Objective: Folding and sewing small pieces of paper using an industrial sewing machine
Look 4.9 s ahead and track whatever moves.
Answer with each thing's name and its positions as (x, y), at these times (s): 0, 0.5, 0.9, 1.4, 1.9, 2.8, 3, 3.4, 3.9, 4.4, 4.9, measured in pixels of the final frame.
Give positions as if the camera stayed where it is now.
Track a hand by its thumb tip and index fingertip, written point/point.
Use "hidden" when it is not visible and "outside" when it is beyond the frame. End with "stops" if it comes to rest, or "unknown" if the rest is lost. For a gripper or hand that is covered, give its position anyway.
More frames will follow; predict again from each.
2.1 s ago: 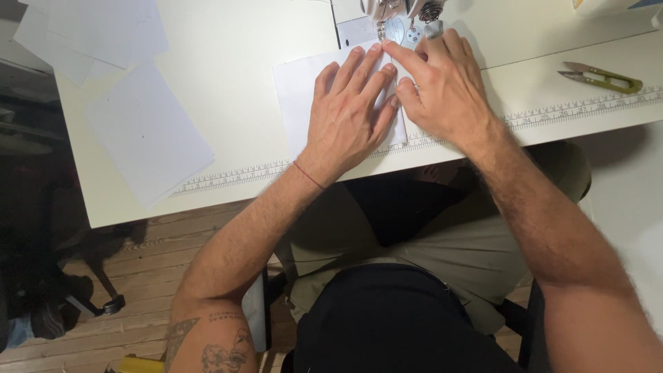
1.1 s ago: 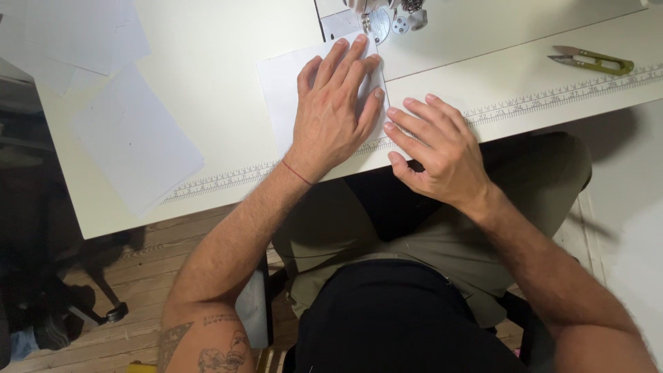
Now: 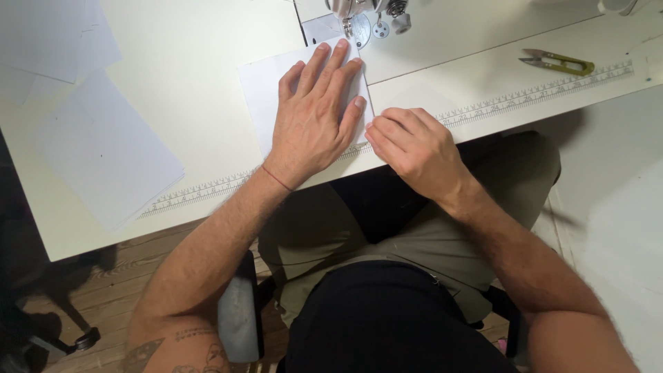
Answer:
right hand: (366, 127)/(371, 128) (373, 140)/(372, 126) (379, 149)/(372, 127) (367, 162)/(373, 126) (395, 156)/(372, 129) (399, 162)/(374, 134) (399, 162)/(374, 134) (399, 162)/(374, 134) (398, 163)/(373, 134) (395, 161)/(374, 128) (525, 61)/(573, 10)

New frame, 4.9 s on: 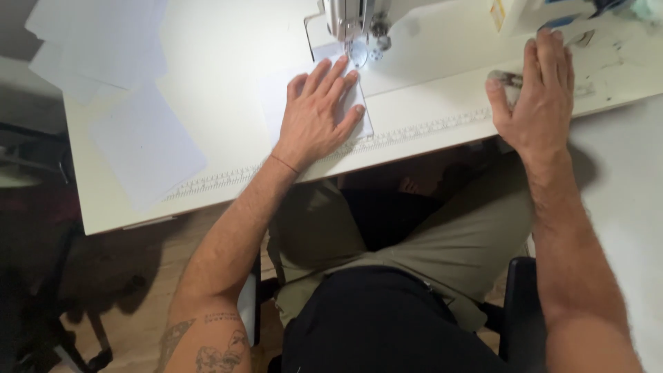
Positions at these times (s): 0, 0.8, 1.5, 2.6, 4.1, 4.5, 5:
folded white paper: (316, 104) (316, 101) (313, 101) (311, 97) (306, 86) (305, 83) (304, 78)
left hand: (361, 107)/(356, 75) (360, 107)/(355, 76) (358, 103)/(352, 73) (355, 98)/(344, 67) (351, 86)/(341, 59) (351, 83)/(340, 57) (348, 78)/(341, 50)
right hand: (493, 80)/(531, 40) (371, 173)/(375, 121) (352, 169)/(361, 126) (353, 162)/(360, 123) (348, 152)/(358, 110) (346, 150)/(358, 107) (347, 147)/(357, 103)

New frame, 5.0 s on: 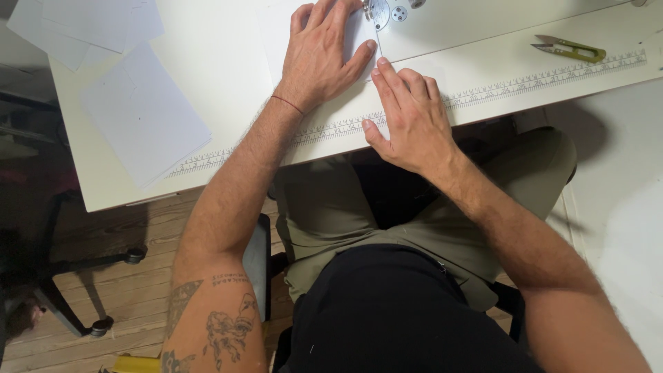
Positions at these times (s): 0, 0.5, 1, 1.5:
folded white paper: (319, 41) (318, 38) (316, 32) (315, 28)
left hand: (369, 43)/(361, 8) (367, 39)/(358, 6) (366, 32)/outside (366, 23)/outside
right hand: (365, 121)/(378, 72) (365, 118)/(377, 67) (363, 115)/(374, 62) (363, 108)/(374, 53)

